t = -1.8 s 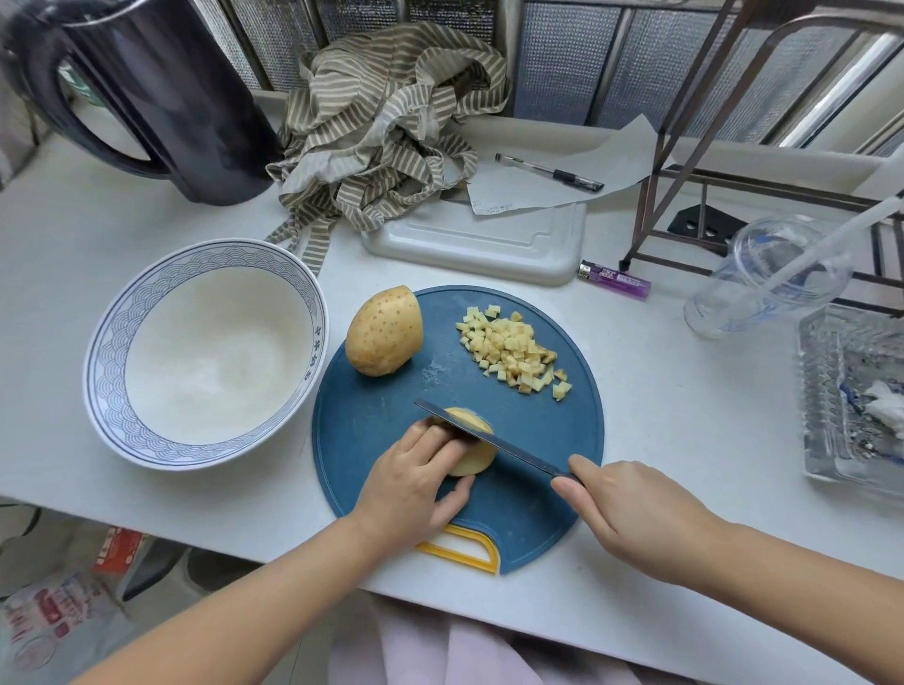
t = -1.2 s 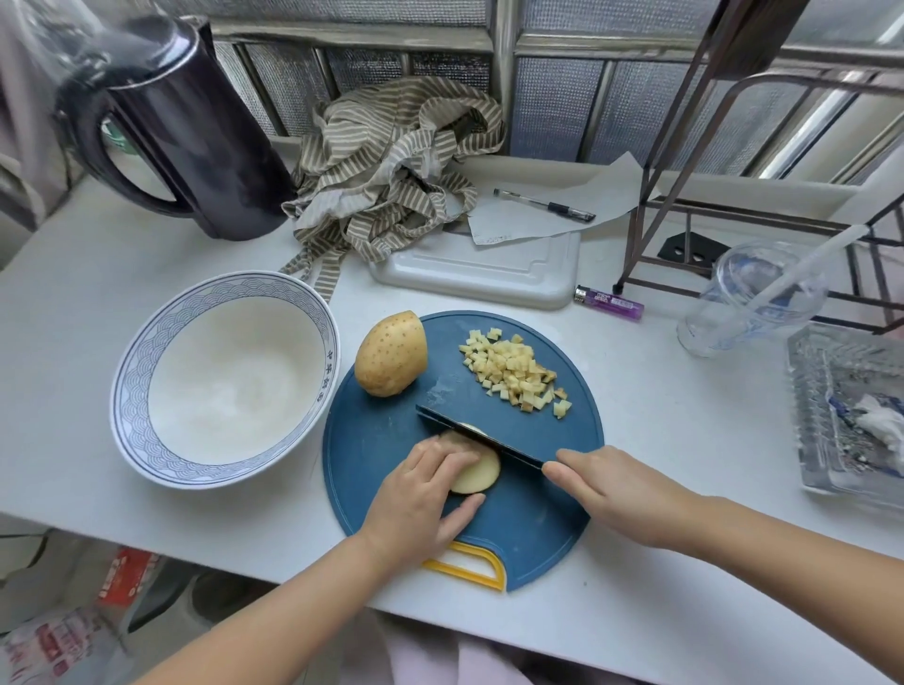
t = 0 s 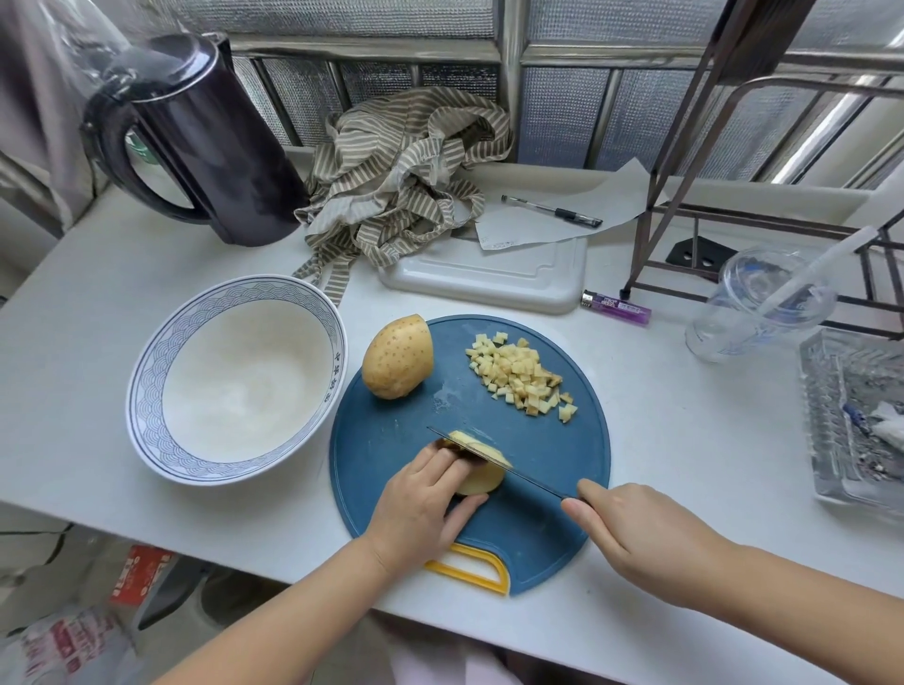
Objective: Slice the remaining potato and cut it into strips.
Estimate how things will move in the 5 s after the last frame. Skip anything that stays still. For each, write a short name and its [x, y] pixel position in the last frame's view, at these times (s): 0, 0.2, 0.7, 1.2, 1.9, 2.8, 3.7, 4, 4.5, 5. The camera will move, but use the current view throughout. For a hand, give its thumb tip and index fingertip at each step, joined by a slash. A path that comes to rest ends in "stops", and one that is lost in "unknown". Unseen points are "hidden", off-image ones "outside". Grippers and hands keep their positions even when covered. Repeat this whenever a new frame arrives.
black kitchen knife: [525, 477] [520, 475] [518, 475] [508, 468] [521, 469] [519, 487] [495, 478] [497, 465] [500, 474] [498, 480]
left hand: [484, 489]/[478, 458] [484, 489]/[477, 461] [485, 490]/[478, 461] [484, 492]/[480, 460] [475, 491]/[475, 467] [475, 492]/[473, 476] [474, 493]/[474, 472] [474, 492]/[469, 471] [473, 492]/[468, 474] [472, 490]/[467, 479]
right hand: [571, 506]/[601, 523] [573, 510]/[597, 525] [556, 494]/[587, 520] [541, 478]/[578, 512] [563, 481]/[608, 518] [556, 504]/[594, 541] [523, 485]/[554, 519] [524, 470]/[556, 510] [533, 484]/[575, 523] [532, 495]/[569, 537]

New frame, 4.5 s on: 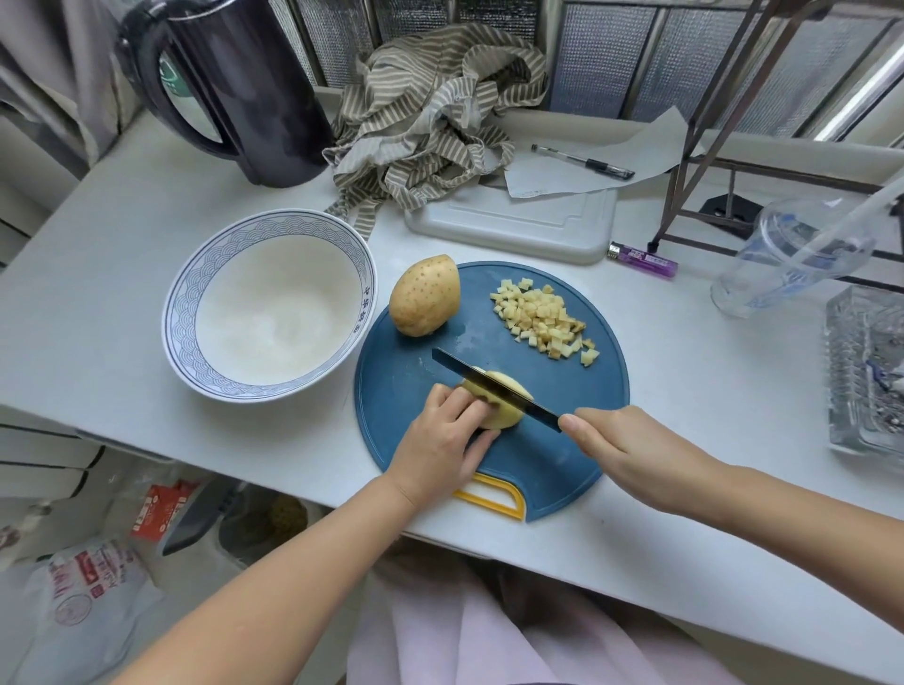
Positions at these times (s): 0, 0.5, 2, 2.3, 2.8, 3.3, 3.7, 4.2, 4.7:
black kitchen knife: [525, 405] [523, 410] [522, 379] [529, 366] [575, 338] [587, 359] [577, 385] [523, 422] [525, 421]
stack of potato slices and strips: [496, 401] [495, 402] [501, 393] [499, 396] [507, 388] [510, 383] [507, 389] [499, 388] [500, 388]
left hand: [495, 425]/[491, 409] [494, 424]/[489, 414] [498, 424]/[499, 399] [510, 374]/[498, 358] [509, 377]/[513, 374] [536, 416]/[515, 372] [522, 416]/[504, 371] [485, 428]/[490, 416] [485, 422]/[488, 416]
right hand: [559, 413]/[595, 453] [556, 424]/[590, 464] [545, 372]/[581, 415] [551, 361]/[583, 408] [598, 336]/[629, 385] [611, 359]/[639, 408] [603, 387]/[634, 436] [559, 440]/[590, 473] [563, 439]/[590, 468]

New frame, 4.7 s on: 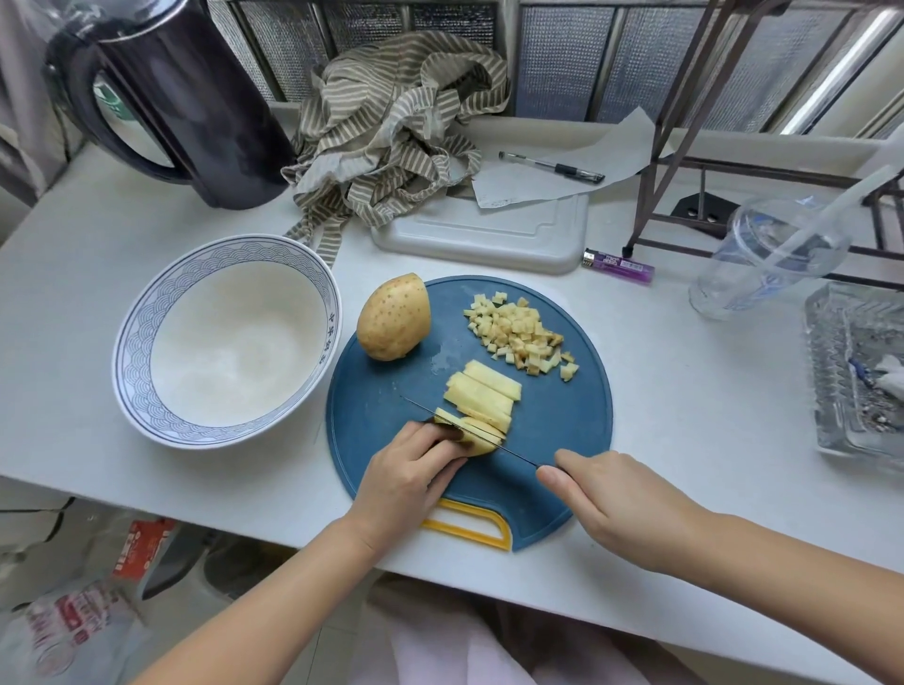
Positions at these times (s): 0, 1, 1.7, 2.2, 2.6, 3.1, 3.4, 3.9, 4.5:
black kitchen knife: [503, 449] [484, 440] [498, 445] [500, 448] [498, 456] [494, 450] [485, 444] [485, 439] [482, 454]
right hand: [542, 469]/[574, 494] [515, 453]/[547, 486] [535, 457]/[567, 496] [540, 461]/[570, 499] [535, 473]/[572, 509] [528, 457]/[567, 499] [517, 450]/[539, 492] [513, 445]/[553, 488] [520, 466]/[561, 501]

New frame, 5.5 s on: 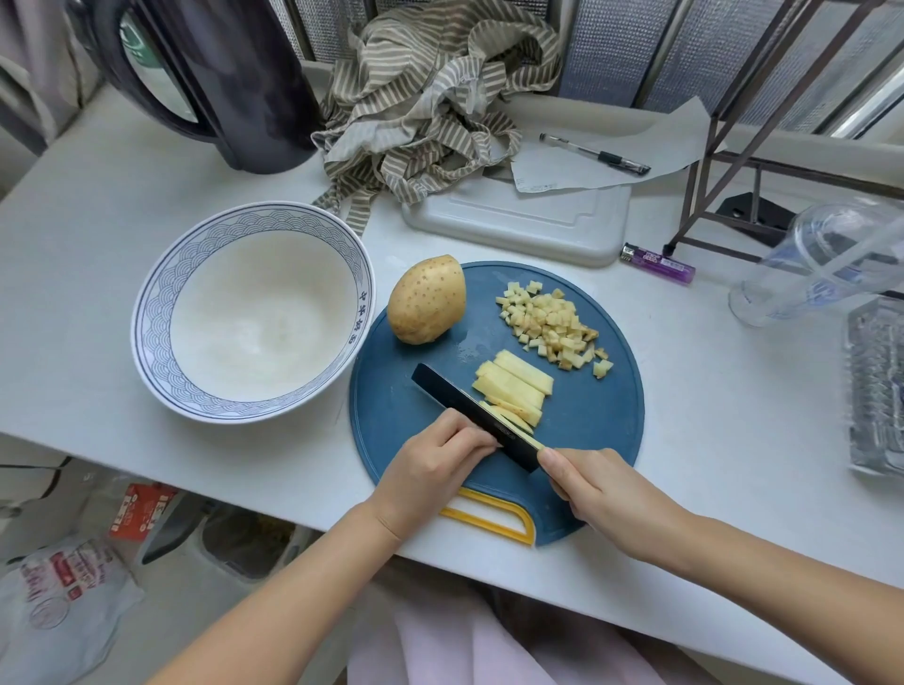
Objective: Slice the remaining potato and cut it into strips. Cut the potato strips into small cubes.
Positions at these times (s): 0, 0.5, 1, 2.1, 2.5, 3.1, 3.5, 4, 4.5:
black kitchen knife: [510, 441] [508, 442] [519, 426] [614, 372] [634, 372] [615, 417] [614, 426] [621, 436] [579, 427]
stack of potato slices and strips: [508, 398] [508, 400] [510, 397] [522, 403] [527, 404] [514, 397] [513, 403] [504, 401] [506, 412]
left hand: [488, 437]/[487, 433] [477, 427]/[479, 456] [483, 424]/[486, 447] [532, 313]/[502, 325] [566, 451]/[523, 367] [545, 444]/[497, 337] [513, 456]/[557, 357] [517, 430]/[517, 364] [535, 448]/[493, 363]
right hand: [539, 448]/[568, 494] [537, 449]/[569, 493] [550, 437]/[581, 490] [658, 392]/[700, 439] [668, 389]/[698, 445] [646, 438]/[667, 496] [646, 450]/[659, 513] [659, 469]/[658, 522] [609, 451]/[628, 500]

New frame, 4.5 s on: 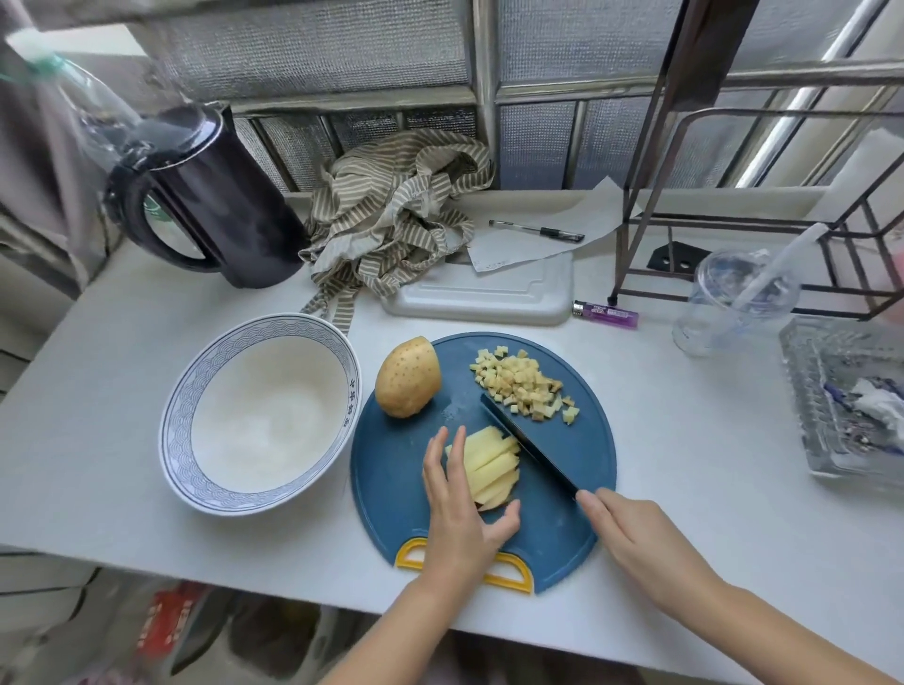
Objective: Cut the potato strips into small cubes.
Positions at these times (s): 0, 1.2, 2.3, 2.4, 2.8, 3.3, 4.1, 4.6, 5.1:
black kitchen knife: [552, 472] [540, 478] [549, 459] [538, 466] [525, 469] [542, 464] [526, 459] [518, 439] [540, 473]
left hand: [517, 497]/[468, 425] [511, 484]/[488, 427] [504, 483]/[489, 428] [504, 482]/[486, 426] [504, 482]/[486, 431] stops
right hand: [580, 490]/[607, 534] [562, 507]/[585, 549] [574, 488]/[603, 535] [563, 495]/[591, 542] [556, 503]/[574, 539] [571, 478]/[593, 533] [550, 478]/[569, 523] [540, 448]/[559, 497] [567, 491]/[592, 548]

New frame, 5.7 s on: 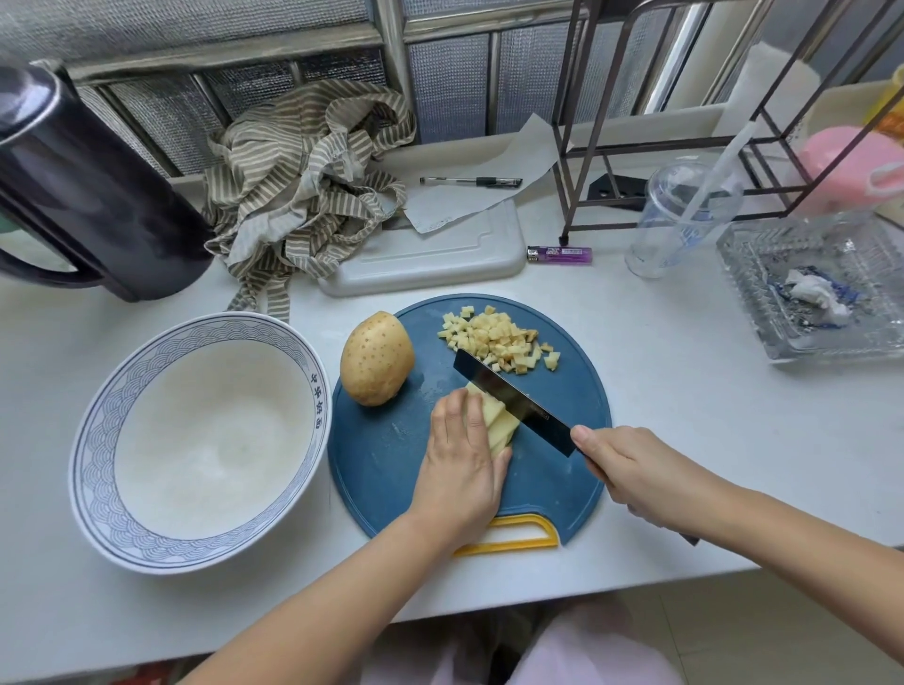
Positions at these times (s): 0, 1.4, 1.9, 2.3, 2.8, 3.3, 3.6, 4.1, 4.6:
black kitchen knife: [544, 425] [538, 419] [538, 421] [540, 422] [531, 422] [517, 419] [511, 408] [531, 421] [529, 428]
right hand: [571, 426]/[612, 472] [570, 424]/[608, 474] [570, 423]/[610, 473] [571, 423]/[615, 473] [562, 423]/[600, 468] [545, 424]/[570, 472] [536, 414]/[562, 460] [563, 427]/[600, 477] [556, 435]/[592, 485]

